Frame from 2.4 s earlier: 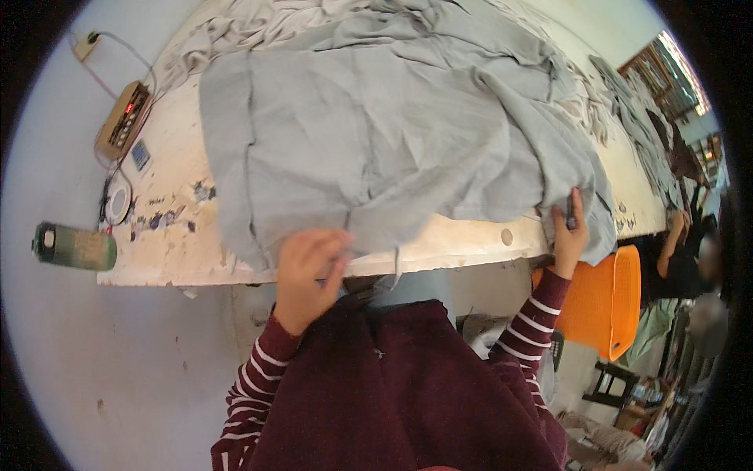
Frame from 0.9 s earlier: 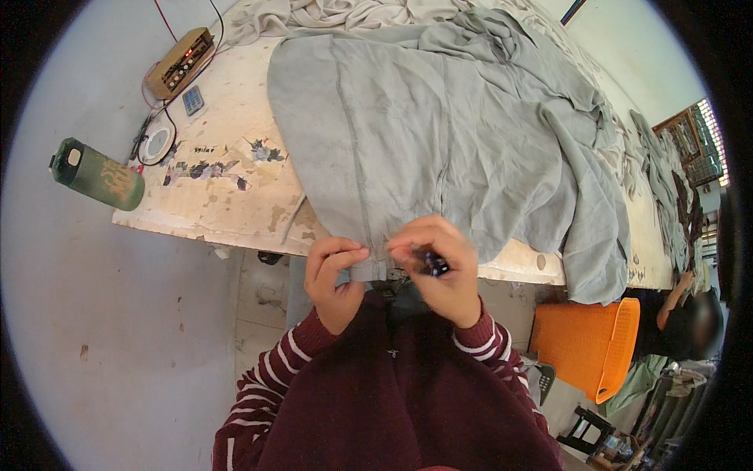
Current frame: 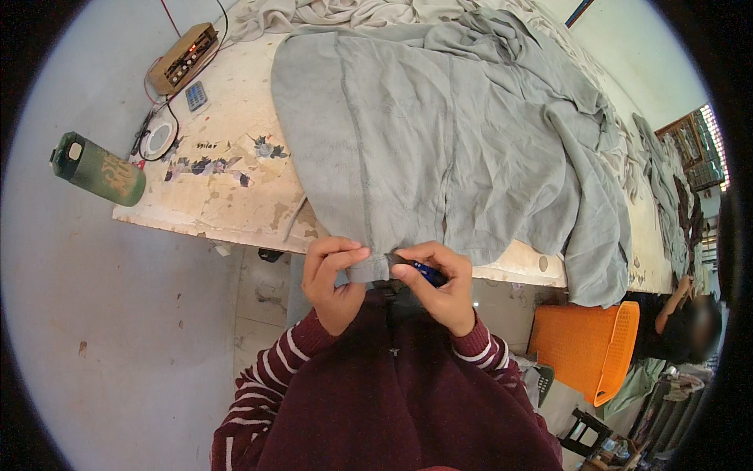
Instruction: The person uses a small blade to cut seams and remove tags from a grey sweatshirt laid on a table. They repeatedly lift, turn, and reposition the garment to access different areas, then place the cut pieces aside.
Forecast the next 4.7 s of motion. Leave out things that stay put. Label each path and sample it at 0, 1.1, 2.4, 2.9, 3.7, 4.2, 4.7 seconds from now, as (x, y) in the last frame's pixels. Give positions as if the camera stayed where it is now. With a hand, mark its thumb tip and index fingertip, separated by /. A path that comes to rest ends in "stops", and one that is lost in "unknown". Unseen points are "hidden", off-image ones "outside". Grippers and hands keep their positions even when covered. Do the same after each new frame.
small blue and black thread snips: (421, 270) (558, 255) (677, 185) hidden hidden (602, 194) (564, 231)
grey buttoned garment: (429, 165) (450, 173) (534, 172) (558, 170) (553, 210) (447, 206) (433, 209)
left hand: (359, 261)/(363, 249) (289, 213)/(304, 184) (425, 174)/(427, 122) (440, 105)/(453, 52) (348, 127)/(369, 98) (198, 115)/(199, 116) (289, 198)/(258, 155)
right hand: (394, 270)/(399, 256) (526, 258)/(528, 238) (643, 170)/(641, 146) unknown

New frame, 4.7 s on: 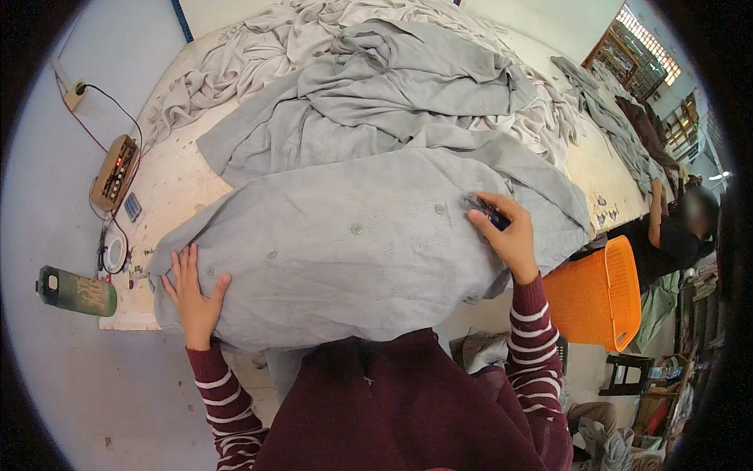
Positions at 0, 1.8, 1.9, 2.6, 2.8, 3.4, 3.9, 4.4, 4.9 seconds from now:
small blue and black thread snips: (491, 213) (394, 228) (396, 229) (312, 241) (311, 240) (301, 233) (236, 258) (240, 255) (255, 205)
grey buttoned garment: (359, 241) (322, 257) (321, 257) (309, 258) (306, 258) (297, 261) (289, 258) (288, 260) (298, 264)
right hand: (469, 215)/(476, 199) (382, 237)/(394, 223) (383, 237)/(395, 222) (299, 254)/(314, 241) (300, 251)/(318, 243) (286, 245)/(299, 234) (235, 268)/(238, 255) (233, 268)/(237, 251) (237, 225)/(244, 204)

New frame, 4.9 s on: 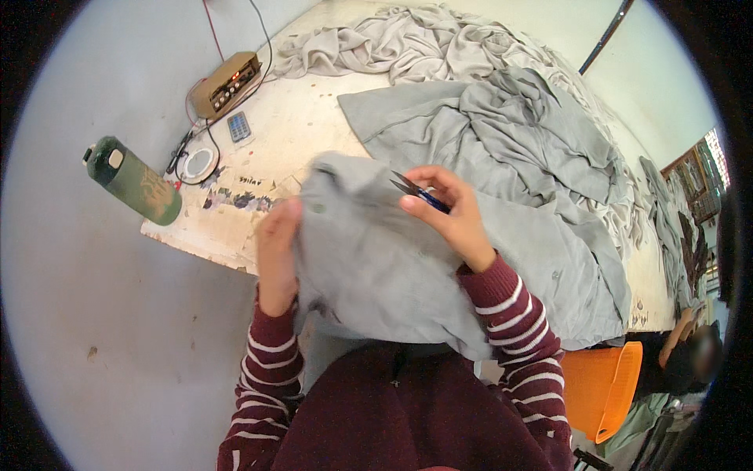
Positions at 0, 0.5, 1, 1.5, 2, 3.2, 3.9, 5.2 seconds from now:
small blue and black thread snips: (422, 194) (504, 241) hidden hidden hidden (621, 98) hidden hidden
grey buttoned garment: (435, 265) (526, 270) (583, 272) (559, 321) (532, 448) hidden hidden hidden
grey buttoned garment: (494, 132) (494, 132) (494, 132) (494, 132) (496, 144) (492, 146) (500, 151) (509, 190)
left hand: (290, 202)/(307, 204) (454, 198)/(471, 216) (571, 173)/(599, 194) (533, 184)/(534, 169) (455, 124)/(445, 102) (395, 60)/(391, 65) (256, 44)/(247, 37) (391, 88)/(429, 68)
right hand: (399, 204)/(406, 186) (484, 245)/(499, 229) (512, 310)/(549, 236) (609, 384)/(609, 376) (599, 470)/outside (608, 91)/(609, 87) (652, 122)/(655, 113) (629, 221)/(634, 213)

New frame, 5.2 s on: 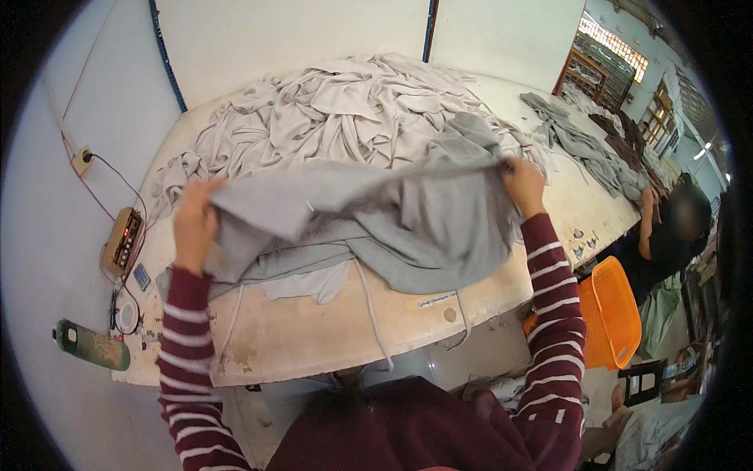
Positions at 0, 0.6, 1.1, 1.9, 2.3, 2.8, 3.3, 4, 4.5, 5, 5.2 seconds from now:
small blue and black thread snips: hidden (519, 260) (368, 246) (435, 202) (379, 243) (413, 223) (387, 239) (357, 199) (339, 174) hidden hidden
grey buttoned garment: (365, 224) (331, 263) (329, 261) (313, 261) (315, 265) (320, 265) (318, 266) (331, 275) (287, 265) (283, 272) (285, 279)
left hand: (203, 215)/(217, 185) (210, 323)/(207, 302) (360, 282)/(339, 224) (307, 239)/(283, 208) (285, 229)/(270, 209) (277, 226)/(268, 212) (287, 231)/(274, 218) (313, 245)/(314, 240) (284, 228)/(260, 212) (304, 240)/(301, 221) (317, 252)/(312, 240)
right hand: (505, 174)/(508, 163) (497, 261)/(493, 247) (359, 253)/(354, 239) (416, 198)/(419, 183) (371, 248)/(366, 238) (395, 220)/(397, 213) (368, 247)/(371, 247) (358, 203)/(374, 187) (327, 171)/(328, 168) (460, 219)/(461, 214) (495, 207)/(496, 201)

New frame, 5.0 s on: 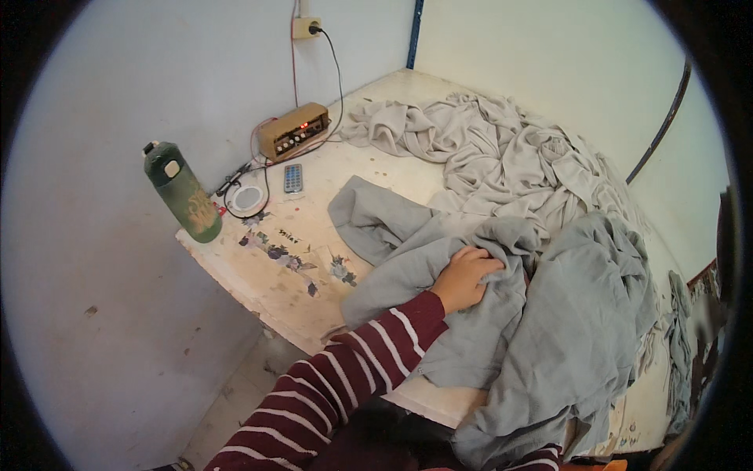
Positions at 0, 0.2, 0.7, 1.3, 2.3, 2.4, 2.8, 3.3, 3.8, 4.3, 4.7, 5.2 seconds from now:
small blue and black thread snips: hidden hidden hidden (515, 325) (527, 318) (521, 331) (499, 405) (491, 399) (494, 405) (492, 411) (478, 412) (505, 420)
grey buttoned garment: (435, 288) (434, 296) (438, 293) (444, 294) (467, 334) (467, 334) (475, 343) (475, 340) (468, 338) (466, 339) (464, 341) (468, 345)
left hand: (486, 282)/(496, 265) (491, 303)/(495, 289) (497, 292)/(499, 266) (451, 239)/(468, 225) (421, 300)/(433, 264) (457, 358)/(469, 325) (459, 384)/(472, 369) (455, 390)/(470, 376) (453, 392)/(466, 383) (452, 397)/(464, 386) (451, 399)/(463, 389) (442, 382)/(450, 380)
right hand: (595, 359)/(596, 355) (623, 369)/(625, 364) (508, 339)/(509, 328) (512, 334)/(498, 315) (501, 311)/(495, 302) (496, 323)/(497, 306) (478, 403)/(499, 379) (475, 398)/(491, 386) (478, 402)/(492, 392) (476, 407)/(488, 399) (466, 412)/(482, 403) (482, 405)/(484, 400)

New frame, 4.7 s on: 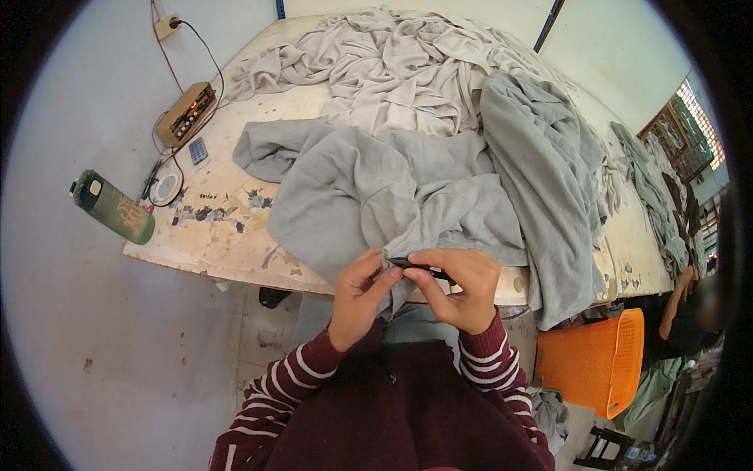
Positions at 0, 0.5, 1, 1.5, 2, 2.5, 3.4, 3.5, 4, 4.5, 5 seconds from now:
small blue and black thread snips: (421, 267) (465, 274) (474, 282) (484, 275) (465, 276) (468, 281) (539, 229) (543, 227) (639, 110) (520, 150) hidden
grey buttoned garment: (379, 206) (382, 208) (393, 205) (394, 207) (393, 207) (392, 208) (354, 208) (349, 204) (414, 201) (426, 162) (461, 71)
grey garment: (545, 186) (545, 186) (545, 186) (545, 186) (545, 186) (545, 186) (545, 186) (545, 186) (584, 130) (583, 167) (583, 167)
left hand: (396, 269)/(405, 256) (372, 251)/(385, 250) (419, 282)/(389, 267) (425, 284)/(391, 267) (426, 283)/(392, 267) (428, 282)/(394, 264) (192, 152)/(177, 145) (148, 131)/(137, 125) (426, 219)/(440, 191) (310, 97)/(319, 89) unknown
right hand: (410, 272)/(420, 256) (432, 265)/(432, 261) (431, 279)/(438, 244) (449, 273)/(461, 243) (444, 278)/(455, 263) (447, 284)/(458, 267) (518, 221)/(541, 196) (528, 215)/(552, 191) (635, 110)/(643, 102) (528, 185)/(525, 156) unknown

